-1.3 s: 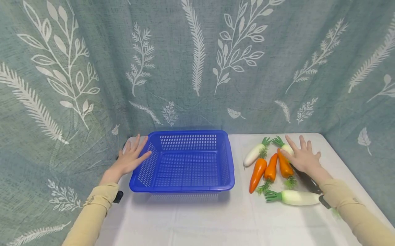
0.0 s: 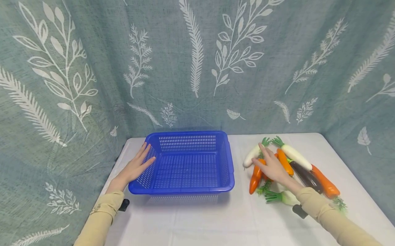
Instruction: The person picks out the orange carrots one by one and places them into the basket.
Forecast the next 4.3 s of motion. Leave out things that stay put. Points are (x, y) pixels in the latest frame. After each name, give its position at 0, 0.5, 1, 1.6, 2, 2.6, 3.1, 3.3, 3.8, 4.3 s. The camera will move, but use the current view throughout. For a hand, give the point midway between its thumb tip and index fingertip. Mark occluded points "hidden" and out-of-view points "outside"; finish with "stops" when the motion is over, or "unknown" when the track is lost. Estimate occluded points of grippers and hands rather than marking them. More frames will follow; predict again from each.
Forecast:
right hand: (247, 150) (247, 153) (244, 156) (243, 162) stops

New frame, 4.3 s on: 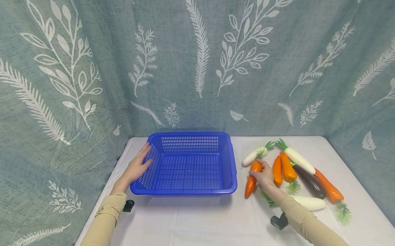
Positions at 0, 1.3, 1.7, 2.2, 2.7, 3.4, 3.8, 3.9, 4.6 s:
large orange carrot with green leaves: (252, 178) (258, 166) (256, 162) (248, 159) (239, 157) (226, 158) (220, 159) (218, 159) (207, 160)
right hand: (245, 165) (252, 154) (250, 149) (243, 147) (234, 144) (220, 145) (213, 145) (211, 146) (200, 148)

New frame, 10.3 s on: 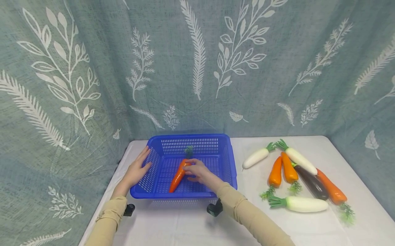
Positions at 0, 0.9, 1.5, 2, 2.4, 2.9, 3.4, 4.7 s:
right hand: (177, 164) (178, 165) (186, 164) (194, 162) (201, 161) (207, 159) (213, 155) (246, 157)

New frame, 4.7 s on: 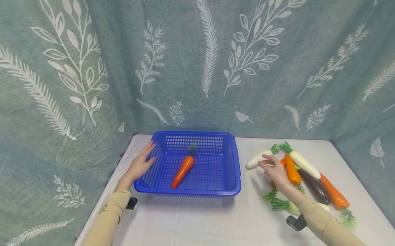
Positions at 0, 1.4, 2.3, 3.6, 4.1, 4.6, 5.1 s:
right hand: (251, 158) (267, 166) (261, 169) stops

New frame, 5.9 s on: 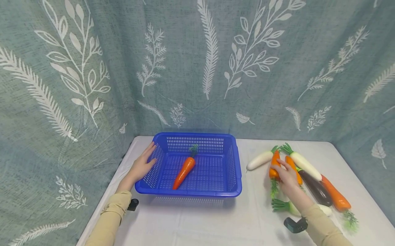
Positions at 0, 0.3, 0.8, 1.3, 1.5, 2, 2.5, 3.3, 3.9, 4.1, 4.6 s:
short orange carrot with green leaves: (275, 165) (275, 161) (276, 157) (275, 157) (274, 157) (269, 157) (263, 156) (254, 156) (248, 154) (246, 154) (239, 152)
right hand: (265, 161) (265, 158) (266, 152) (265, 152) (264, 153) (259, 153) (254, 152) (245, 152) (238, 150) (237, 149) (230, 148)

